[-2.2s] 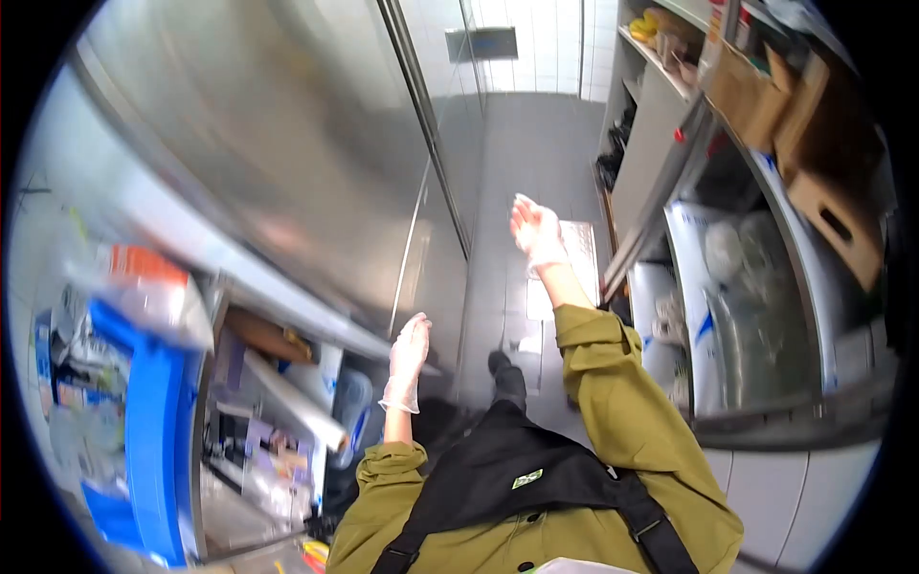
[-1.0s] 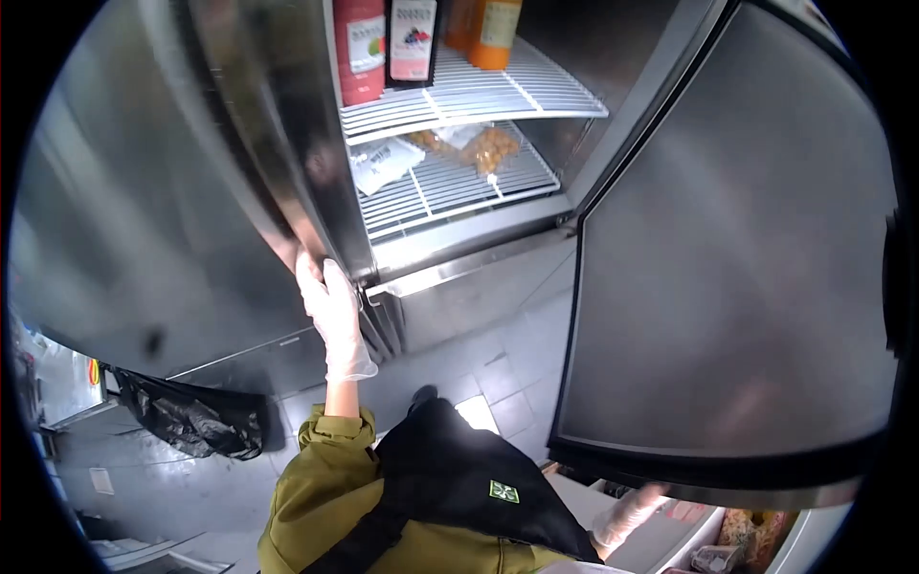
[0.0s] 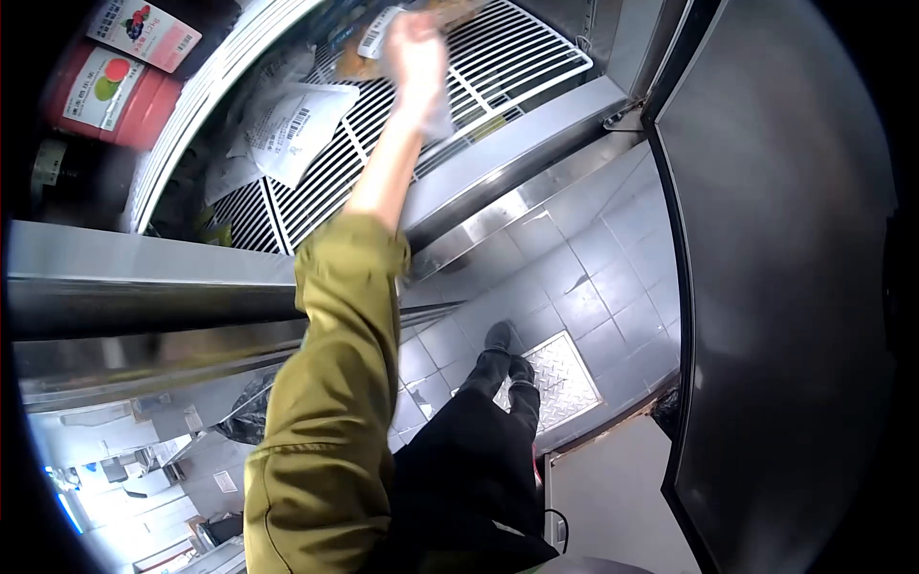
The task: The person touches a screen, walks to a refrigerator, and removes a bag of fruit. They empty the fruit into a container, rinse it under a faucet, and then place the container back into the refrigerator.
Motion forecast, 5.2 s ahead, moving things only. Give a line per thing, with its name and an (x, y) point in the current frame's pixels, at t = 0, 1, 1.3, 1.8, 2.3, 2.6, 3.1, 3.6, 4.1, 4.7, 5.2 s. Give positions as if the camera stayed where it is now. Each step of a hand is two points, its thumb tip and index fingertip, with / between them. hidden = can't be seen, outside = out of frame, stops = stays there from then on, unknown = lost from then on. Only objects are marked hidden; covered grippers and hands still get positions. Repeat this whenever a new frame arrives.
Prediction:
tall steel refrigerator door: (783, 309) outside (137, 556) hidden hidden hidden hidden hidden hidden hidden hidden
clear plastic bag of orange fruit: (395, 36) (234, 539) (194, 525) (174, 538) (167, 521) (151, 508) (136, 483) (123, 463) (123, 468) (133, 454) (141, 450)
left hand: (423, 20)/(427, 24) (206, 535)/(202, 540) (180, 530)/(177, 531) (164, 551)/(163, 547) (166, 533)/(167, 531) (150, 517)/(151, 516) (133, 490)/(132, 489) (115, 481)/(114, 473) (126, 486)/(121, 473) (121, 463)/(120, 462) (134, 447)/(135, 444)
right hand: (600, 456)/(599, 441) (281, 568)/(308, 535) (155, 508)/(146, 471) (160, 523)/(164, 525) (152, 511)/(156, 514) (139, 499)/(142, 501) (121, 475)/(126, 477) (109, 468)/(110, 466) (114, 467)/(113, 462) (138, 454)/(138, 451) (137, 449)/(134, 442)

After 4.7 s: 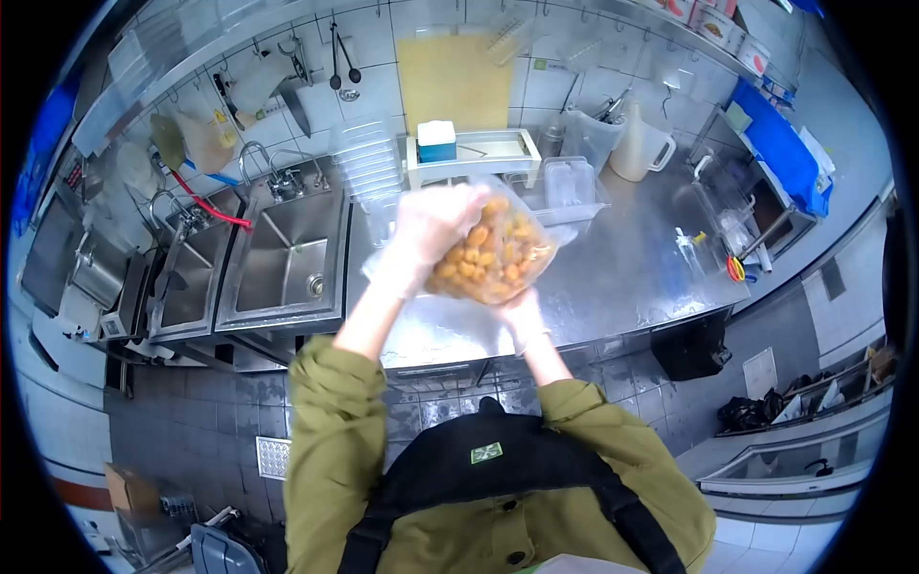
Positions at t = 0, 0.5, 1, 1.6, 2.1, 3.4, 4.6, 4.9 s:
clear plastic bag of orange fruit: (485, 251) (459, 265) (445, 245) (463, 228) (458, 231) (462, 246) (428, 249) (432, 257)
left hand: (476, 204)/(480, 197) (486, 241)/(479, 237) (412, 228)/(404, 225) (466, 193)/(471, 190) (461, 210)/(465, 206) (370, 271)/(367, 272) (455, 255)/(458, 267) (479, 265)/(473, 273)
right hand: (512, 268)/(496, 261) (484, 253)/(483, 230) (467, 205)/(460, 211) (470, 207)/(466, 211) (475, 215)/(470, 216) (507, 225)/(508, 231) (474, 244)/(471, 254) (483, 248)/(479, 255)

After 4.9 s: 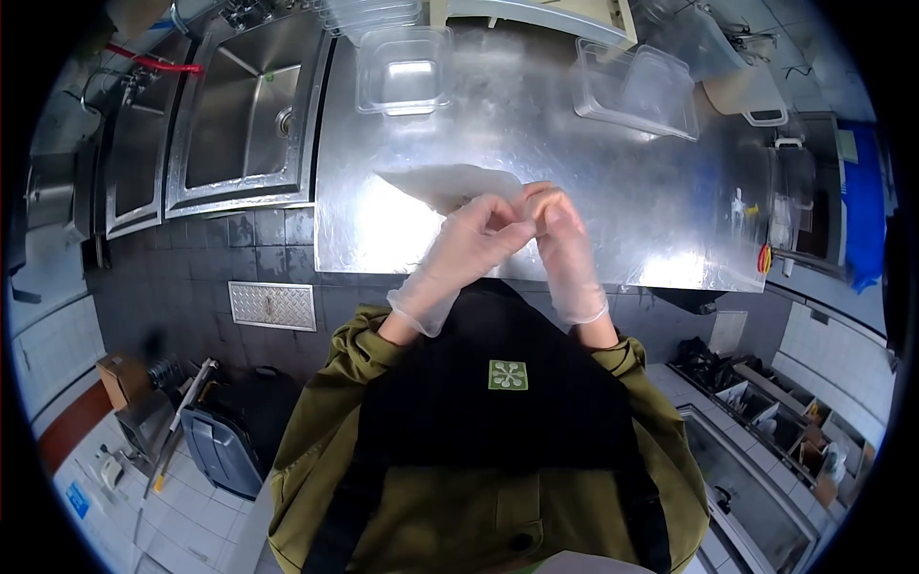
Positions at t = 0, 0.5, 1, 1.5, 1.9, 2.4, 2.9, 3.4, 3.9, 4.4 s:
clear plastic bag of orange fruit: (452, 191) (457, 199) (454, 191) (451, 195) (449, 199) (446, 199) (432, 178) (478, 142) (491, 107) (537, 192)
left hand: (528, 228)/(513, 226) (521, 215)/(517, 220) (513, 209)/(518, 220) (534, 231)/(518, 225) (518, 231)/(507, 222) (515, 239)/(505, 240) (493, 213)/(491, 211) (479, 197)/(471, 199) (455, 159)/(466, 174) (526, 208)/(530, 214)
right hand: (545, 212)/(535, 220) (539, 223)/(536, 214) (540, 224)/(539, 219) (538, 234)/(534, 228) (540, 224)/(534, 216) (546, 224)/(541, 211) (496, 212)/(492, 218) (502, 205)/(501, 207) (525, 161)/(499, 172) (552, 192)/(551, 176)

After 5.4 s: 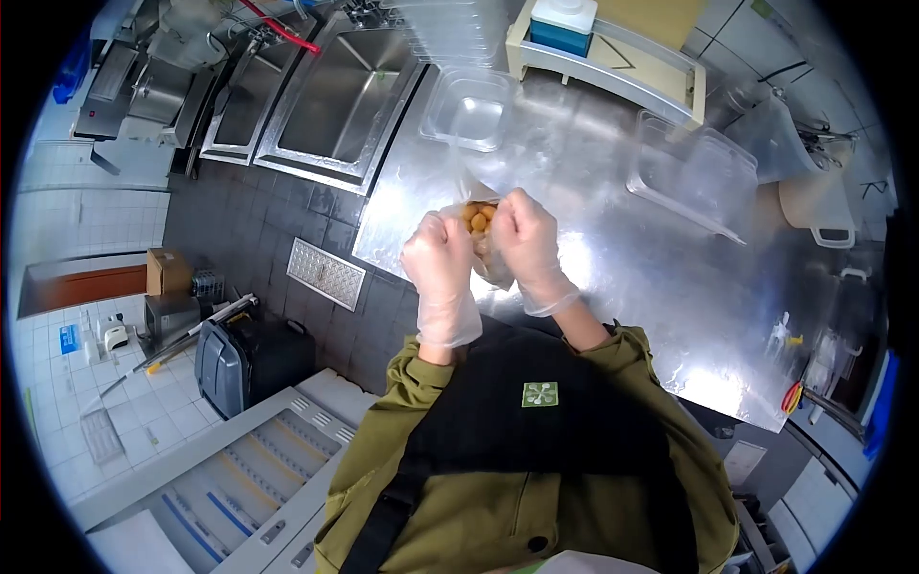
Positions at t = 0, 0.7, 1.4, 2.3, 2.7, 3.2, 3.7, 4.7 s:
clear plastic bag of orange fruit: (481, 230) (481, 230) (415, 149) (419, 154) (426, 153) (425, 169) (426, 175) (426, 187)
left hand: (451, 214)/(454, 229) (446, 183)/(465, 184) (396, 91)/(401, 96) (387, 111)/(405, 117) (387, 121)/(406, 128) (386, 129)/(406, 141) (381, 146)/(400, 148) (385, 179)/(390, 181)
right hand: (499, 209)/(503, 214) (476, 276)/(515, 233) (444, 169)/(423, 167) (435, 178)/(423, 168) (432, 181)/(423, 174) (433, 206)/(430, 192) (437, 217)/(441, 204) (467, 206)/(462, 183)

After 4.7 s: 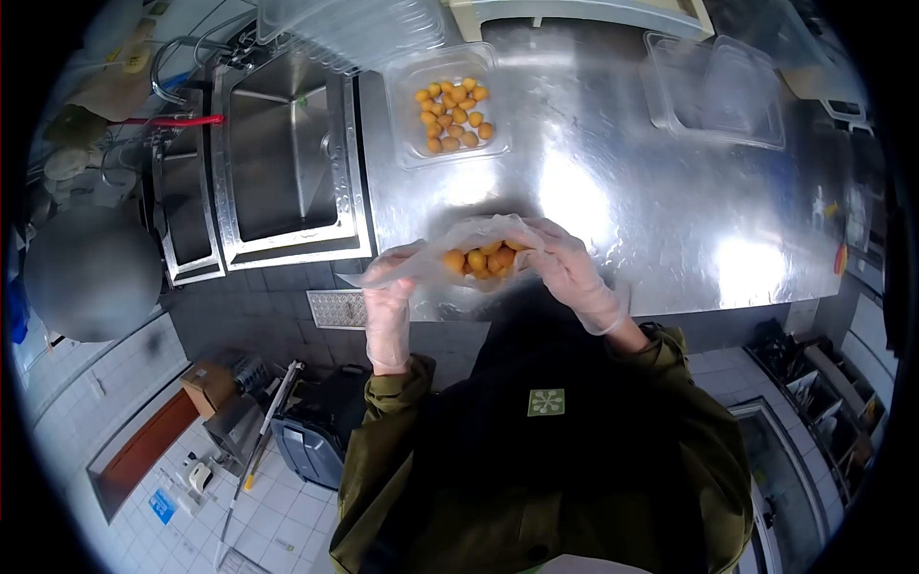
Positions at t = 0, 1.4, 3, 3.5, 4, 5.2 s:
clear plastic bag of orange fruit: (467, 258) (744, 414) (686, 214) (662, 169) (665, 193) hidden
small steel refrigerator door: hidden (550, 336) (550, 336) (550, 336) (550, 336) (655, 282)
left hand: (413, 279)/(414, 269) (738, 304)/(736, 294) (613, 329)/(616, 326) (608, 315)/(609, 313) (620, 307)/(620, 303) (698, 331)/(702, 326)
right hand: (526, 256)/(506, 230) (751, 419)/(756, 409) (724, 206)/(719, 195) (662, 147)/(662, 130) (656, 201)/(684, 193) (841, 342)/(839, 323)

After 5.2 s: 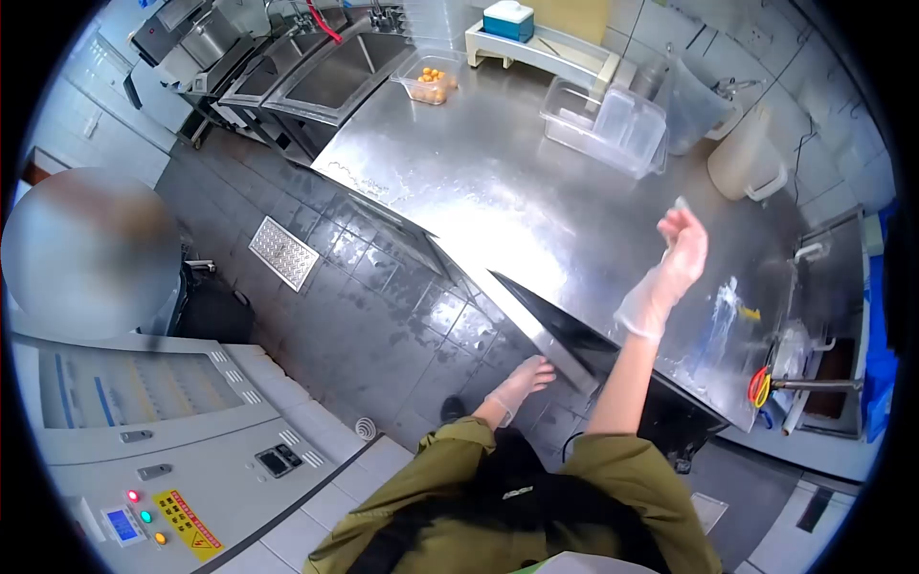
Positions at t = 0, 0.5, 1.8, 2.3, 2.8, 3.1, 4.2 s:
clear square plastic container: (429, 80) (429, 80) (379, 69) (391, 71) (388, 77) (393, 79) (390, 72)
left hand: (537, 356)/(546, 362) (315, 271)/(327, 273) (337, 42)/(344, 38) (345, 39)/(354, 34) (349, 45)/(355, 42) (352, 45)/(360, 42) (348, 45)/(351, 40)
right hand: (692, 228)/(682, 210) (451, 77)/(457, 87) (407, 27)/(414, 35) (394, 22)/(399, 23) (350, 58)/(356, 54) (363, 57)/(370, 56) (361, 46)/(367, 44)

